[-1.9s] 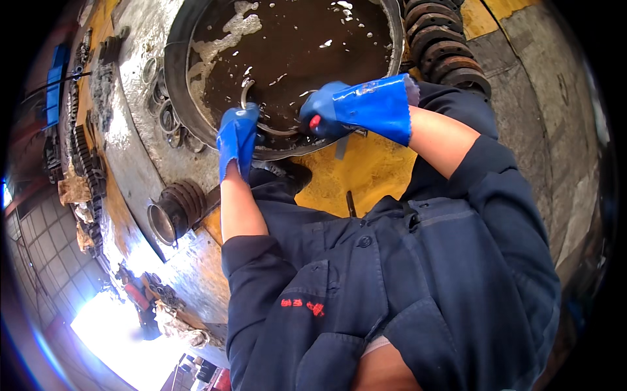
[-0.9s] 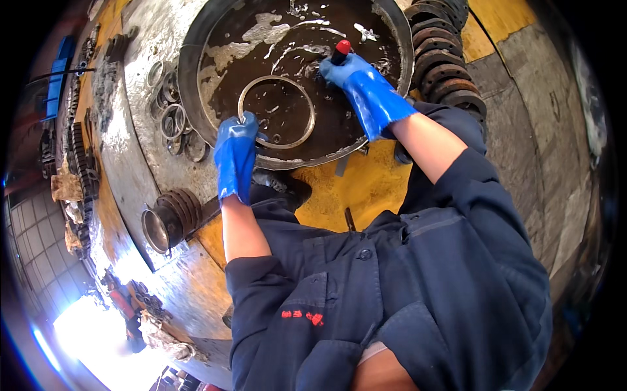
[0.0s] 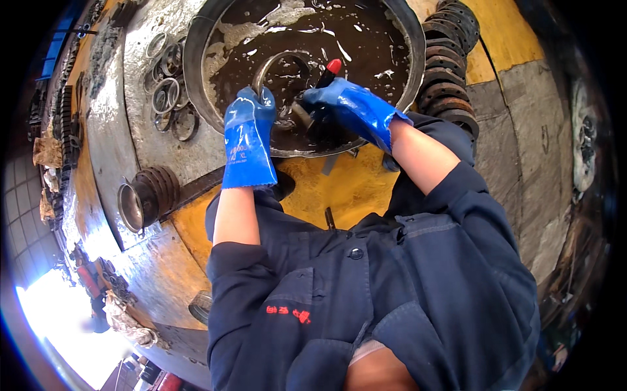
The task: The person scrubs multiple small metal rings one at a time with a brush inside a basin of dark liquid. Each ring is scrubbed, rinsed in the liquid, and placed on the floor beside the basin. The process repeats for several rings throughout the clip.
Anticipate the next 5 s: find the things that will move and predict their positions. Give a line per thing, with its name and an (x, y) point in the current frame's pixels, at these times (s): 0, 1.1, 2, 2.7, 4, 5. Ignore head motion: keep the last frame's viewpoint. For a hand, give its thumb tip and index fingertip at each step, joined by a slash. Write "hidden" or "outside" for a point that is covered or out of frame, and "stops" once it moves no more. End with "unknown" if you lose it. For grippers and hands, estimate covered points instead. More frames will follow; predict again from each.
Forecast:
shiny metal ring: (286, 88) (295, 88) (293, 81) (301, 78) (285, 65) (279, 86)
brush with red-tipped black handle: (317, 93) (324, 75) (328, 76) (329, 73) (336, 71) (310, 82)
left hand: (265, 87)/(253, 102) (275, 83)/(268, 85) (272, 81)/(264, 88) (279, 82)/(269, 87) (266, 84)/(248, 74) (270, 78)/(264, 71)
right hand: (306, 95)/(310, 101) (318, 80)/(320, 70) (316, 81)/(319, 81) (321, 79)/(320, 70) (325, 69)/(332, 70) (307, 84)/(298, 72)

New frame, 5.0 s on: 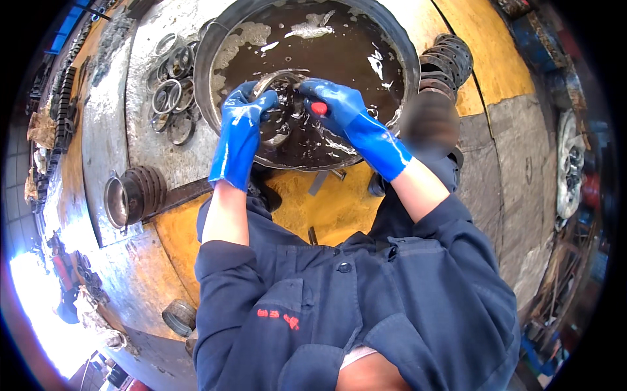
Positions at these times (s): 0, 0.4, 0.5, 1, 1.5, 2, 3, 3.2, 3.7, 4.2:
shiny metal ring: (281, 103) (280, 102) (279, 100) (276, 111) (285, 100) (283, 104) (297, 101) (305, 111) (305, 113) (295, 117)
brush with red-tipped black handle: (311, 102) (306, 116) (305, 117) (303, 110) (309, 116) (312, 105) (332, 101) (348, 85) (344, 85) (336, 96)
left hand: (274, 94)/(269, 87) (273, 93)/(268, 86) (271, 92)/(266, 87) (272, 94)/(269, 90) (276, 94)/(270, 84) (276, 96)/(270, 87) (297, 111)/(291, 99) (297, 126)/(295, 111) (292, 131)/(293, 114) (272, 115)/(274, 100)
right hand: (308, 103)/(301, 91) (296, 114)/(295, 118) (295, 116)/(292, 118) (305, 108)/(289, 93) (302, 109)/(302, 114) (309, 112)/(306, 98) (322, 104)/(322, 104) (337, 81)/(337, 86) (334, 86)/(335, 89) (325, 93)/(328, 103)

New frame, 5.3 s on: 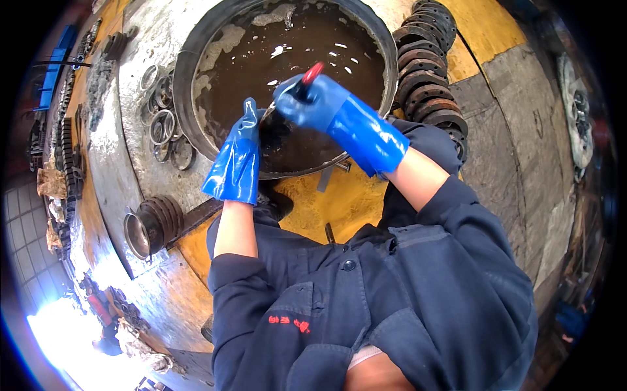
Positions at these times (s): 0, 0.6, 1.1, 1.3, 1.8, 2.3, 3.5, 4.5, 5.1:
shiny metal ring: (269, 115) (266, 115) (255, 123) (266, 112) (251, 108) (261, 102) (263, 117) (254, 112) (242, 113)
brush with red-tipped black handle: (296, 95) (322, 84) (278, 120) (310, 72) (322, 91) (309, 89) (318, 65) (288, 81) (308, 94)
left hand: (242, 106)/(265, 115) (216, 106)/(252, 114) (231, 105)/(265, 110) (234, 104)/(265, 115) (205, 107)/(226, 113) (233, 106)/(239, 101) (255, 121)/(248, 109) (260, 119)/(254, 113) (232, 110)/(226, 106)
right hand: (282, 103)/(282, 100) (315, 91)/(322, 91) (266, 122)/(260, 113) (294, 76)/(294, 82) (310, 87)/(313, 93) (295, 99)/(305, 97) (306, 60)/(305, 74) (272, 83)/(269, 78) (295, 95)/(297, 104)

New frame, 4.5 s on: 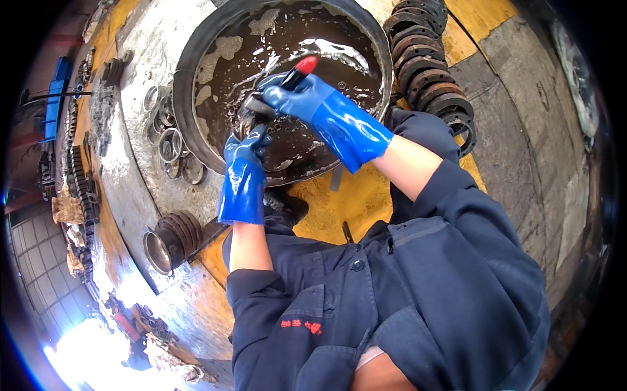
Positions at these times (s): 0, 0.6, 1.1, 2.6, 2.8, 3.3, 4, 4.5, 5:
shiny metal ring: (255, 122) (243, 125) (254, 124) (265, 116) (263, 132) (258, 125) (263, 119) (262, 123) (244, 115)
brush with red-tipped black handle: (281, 88) (305, 97) (294, 107) (317, 91) (286, 123) (317, 74) (314, 72) (316, 81) (292, 123)
left hand: (261, 128)/(255, 123) (232, 123)/(226, 120) (242, 124)/(237, 118) (282, 129)/(275, 124) (277, 130)/(276, 125) (249, 136)/(237, 130) (251, 126)/(242, 123) (257, 126)/(247, 123) (241, 121)/(231, 120)
right hand: (266, 92)/(262, 88) (292, 99)/(295, 108) (282, 110)/(281, 101) (301, 96)/(306, 96) (272, 129)/(269, 121) (304, 67)/(304, 74) (295, 83)/(297, 89) (306, 75)/(308, 88) (278, 125)/(279, 126)

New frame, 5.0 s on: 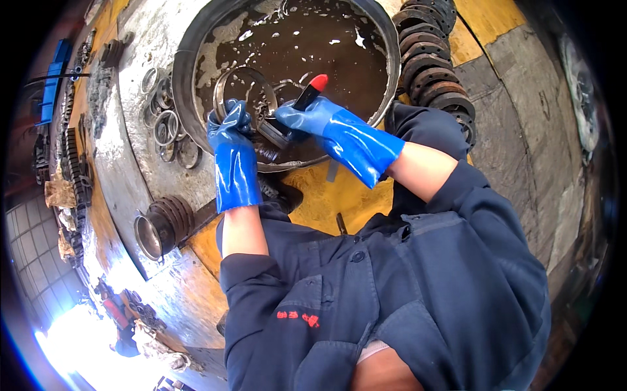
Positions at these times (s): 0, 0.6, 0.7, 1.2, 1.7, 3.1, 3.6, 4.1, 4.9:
shiny metal ring: (245, 100) (257, 109) (254, 109) (277, 91) (291, 89) (232, 101) (230, 102) (229, 103) (121, 104)
brush with red-tipped black handle: (294, 109) (308, 51) (319, 48) (326, 66) (338, 51) (340, 109) (339, 109) (340, 107) (344, 111)
left hand: (241, 105)/(231, 104) (243, 108)/(236, 105) (240, 105)/(234, 102) (247, 91)/(252, 83) (274, 103)/(279, 110) (222, 111)/(229, 111) (221, 115)/(227, 112) (220, 115)/(227, 112) (148, 122)/(159, 108)
right hand: (280, 111)/(280, 112) (290, 55)/(291, 50) (302, 45)/(303, 47) (321, 59)/(324, 72) (325, 47)/(331, 52) (329, 118)/(341, 112) stops

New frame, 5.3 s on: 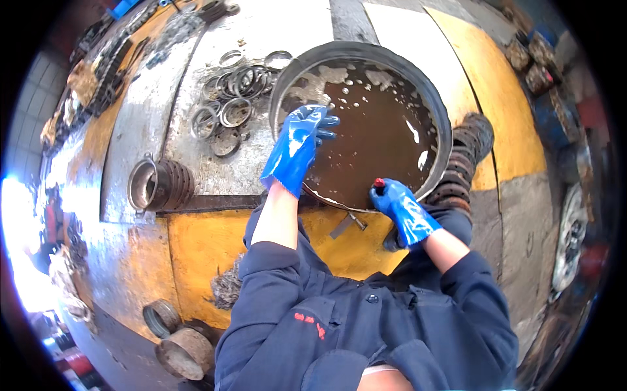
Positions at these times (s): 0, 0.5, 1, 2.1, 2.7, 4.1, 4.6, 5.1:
brush with red-tipped black handle: (379, 188) (366, 168) (346, 189) (338, 183) (376, 134) (374, 137) (356, 152) (347, 186)
dark wet metal ring: hidden hidden (363, 97) (392, 102) (342, 161) (342, 165) (328, 168) (327, 166)
left hand: (319, 112)/(325, 111) (344, 143)/(330, 132) (372, 110)/(371, 105) (380, 98)/(373, 102) (327, 153)/(326, 158) (332, 162)/(325, 167) (321, 150)/(321, 152) (327, 155)/(312, 165)
right hand: (372, 191)/(375, 188) (374, 177)/(375, 176) (364, 201)/(361, 198) (362, 207)/(363, 203) (371, 133)/(362, 135) (367, 131)/(360, 135) (347, 149)/(340, 149) (346, 190)/(337, 184)

